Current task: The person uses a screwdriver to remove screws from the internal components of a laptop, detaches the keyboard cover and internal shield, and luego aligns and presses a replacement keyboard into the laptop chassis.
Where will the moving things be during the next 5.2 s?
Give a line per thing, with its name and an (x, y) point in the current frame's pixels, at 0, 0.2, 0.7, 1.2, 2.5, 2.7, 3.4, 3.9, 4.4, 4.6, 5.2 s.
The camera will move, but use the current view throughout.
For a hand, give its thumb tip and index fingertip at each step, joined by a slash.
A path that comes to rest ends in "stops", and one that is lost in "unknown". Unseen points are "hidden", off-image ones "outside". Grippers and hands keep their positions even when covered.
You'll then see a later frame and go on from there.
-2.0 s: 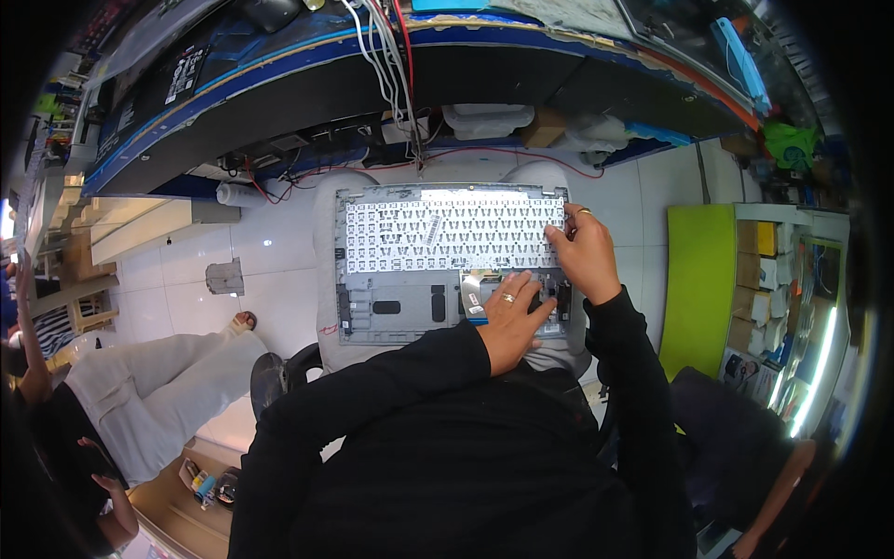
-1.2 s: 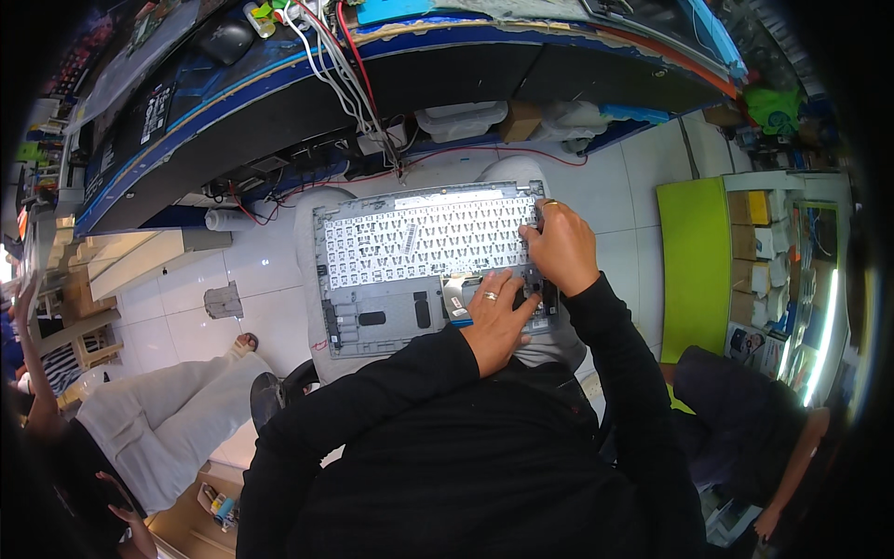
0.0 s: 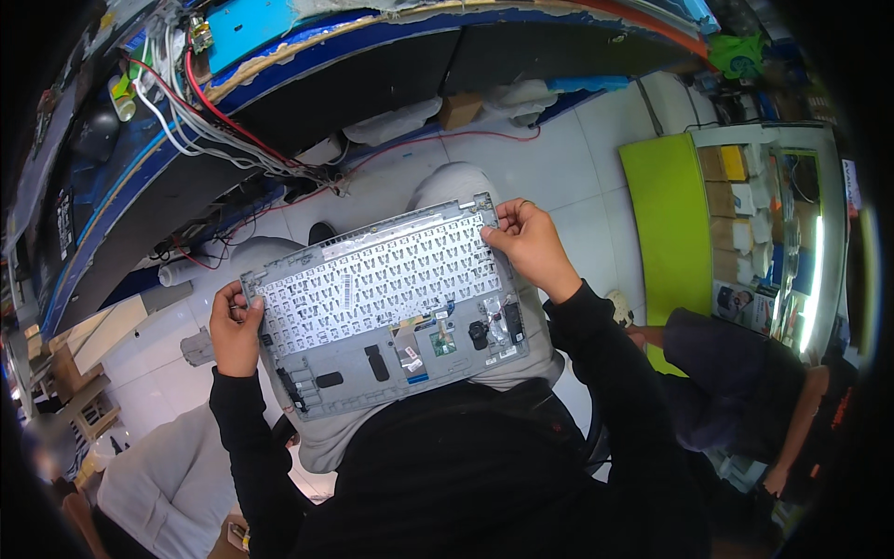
gray laptop top case with keyboard: (384, 307) (385, 306) (383, 307) (385, 308) (369, 315) (362, 318) (361, 316) (364, 316) (353, 322) stops
left hand: (259, 301)/(243, 283) (259, 302)/(243, 283) (259, 303)/(242, 285) (259, 303)/(243, 283) (265, 307)/(260, 278) (269, 305)/(264, 275) (271, 305)/(267, 276) (287, 327)/(282, 308) (281, 330)/(277, 314) stops
right hand: (483, 231)/(492, 216) (484, 229)/(491, 218) (485, 229)/(491, 219) (486, 227)/(494, 221) (457, 204)/(466, 171) (337, 261)/(328, 225) (276, 292)/(289, 261) (276, 299)/(285, 261) (272, 308)/(274, 270) stops

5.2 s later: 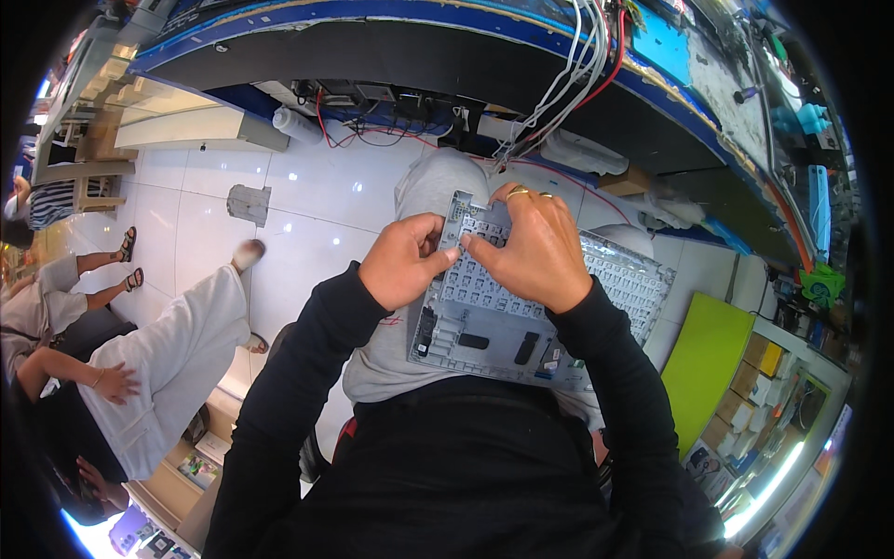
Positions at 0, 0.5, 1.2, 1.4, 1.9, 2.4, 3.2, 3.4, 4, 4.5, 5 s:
left hand: (455, 255)/(453, 244) (457, 255)/(452, 245) (468, 263)/(448, 239) (468, 264)/(448, 238) (471, 249)/(450, 219) (446, 290)/(424, 270) (435, 297)/(433, 276) (435, 301)/(437, 279) (433, 302)/(440, 280) (433, 301)/(438, 281) (449, 300)/(430, 277)
right hand: (477, 236)/(502, 206) (480, 239)/(500, 207) (537, 257)/(544, 217) (532, 257)/(543, 217) (527, 255)/(539, 215) (549, 308)/(545, 293) (533, 337)/(524, 316) (510, 335)/(501, 310) (477, 326)/(465, 302) (475, 328)/(465, 302) (489, 333)/(477, 305)

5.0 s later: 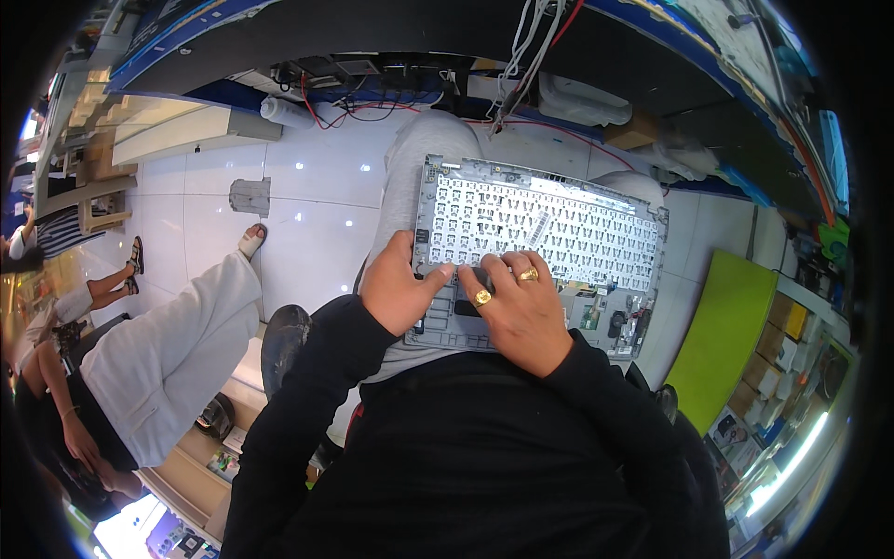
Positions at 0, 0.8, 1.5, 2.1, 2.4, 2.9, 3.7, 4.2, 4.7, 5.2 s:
left hand: (445, 267)/(423, 244) (454, 267)/(444, 245) (457, 269)/(456, 249) (423, 283)/(399, 265) (485, 298)/(507, 270) (497, 305)/(525, 277) (506, 304)/(527, 267) (514, 300)/(529, 262) (514, 282)/(531, 251) (527, 247)/(534, 200)
right hand: (488, 298)/(472, 269) (510, 309)/(486, 275) (505, 302)/(485, 270) (562, 323)/(552, 292) (561, 319)/(547, 283) (557, 312)/(548, 278) (561, 301)/(550, 266) (560, 285)/(554, 253) (566, 277)/(554, 243) (572, 253)/(574, 220)

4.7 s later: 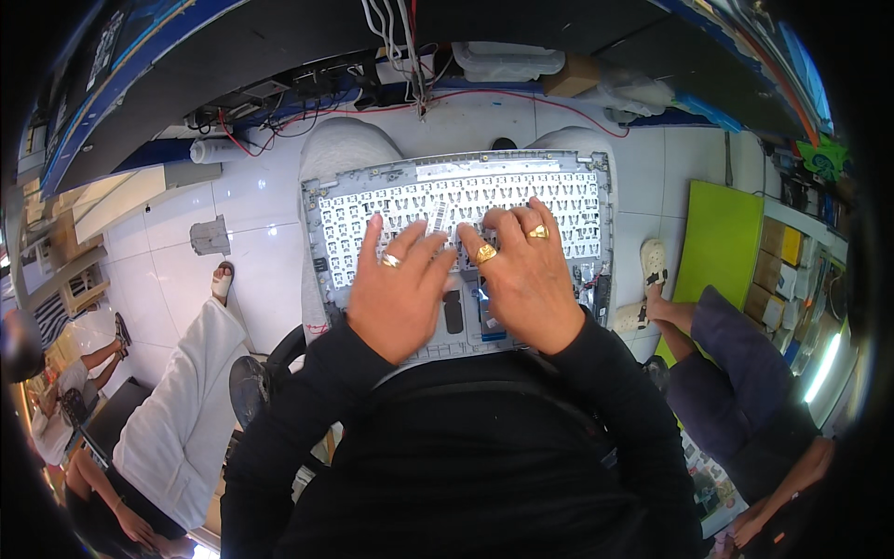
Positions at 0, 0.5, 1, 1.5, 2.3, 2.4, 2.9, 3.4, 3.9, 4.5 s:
gray laptop top case with keyboard: (458, 257) (463, 259) (464, 258) (465, 274) (468, 280) (469, 281) (494, 367) (497, 423) (498, 422) (479, 297)
left hand: (436, 279)/(446, 243) (441, 239)/(434, 187) (438, 182)/(434, 172) (427, 220)/(445, 198) (421, 225)/(438, 200) (421, 226)/(439, 201) (412, 384)/(448, 360) (396, 493)/(409, 491) (398, 493)/(410, 486) (429, 265)/(444, 185)
right hand: (494, 261)/(469, 228) (495, 233)/(487, 197) (502, 235)/(487, 198) (494, 254)/(471, 215) (504, 284)/(485, 255) (503, 284)/(488, 251) (525, 348)/(547, 334) (522, 506)/(549, 487) (526, 504)/(549, 481) (557, 261)/(573, 179)

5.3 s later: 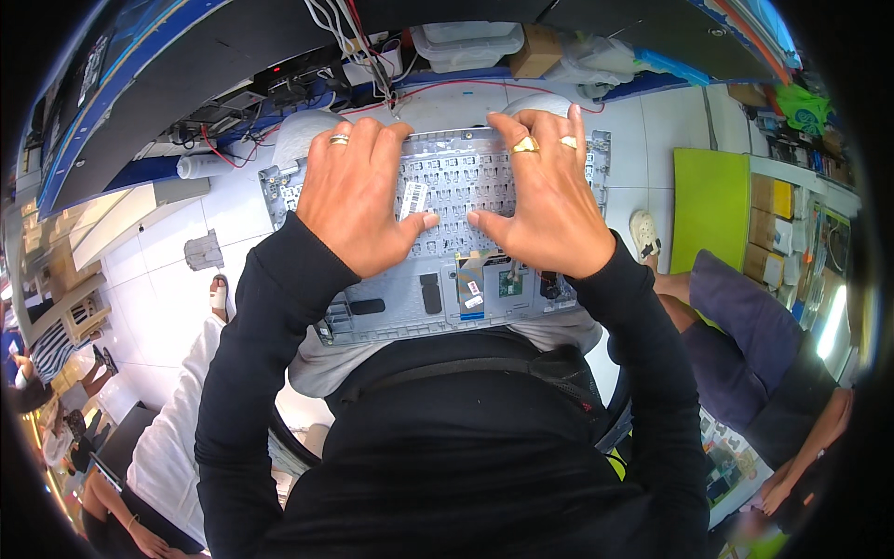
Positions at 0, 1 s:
left hand: (418, 211)/(404, 131) (388, 239)/(382, 194)

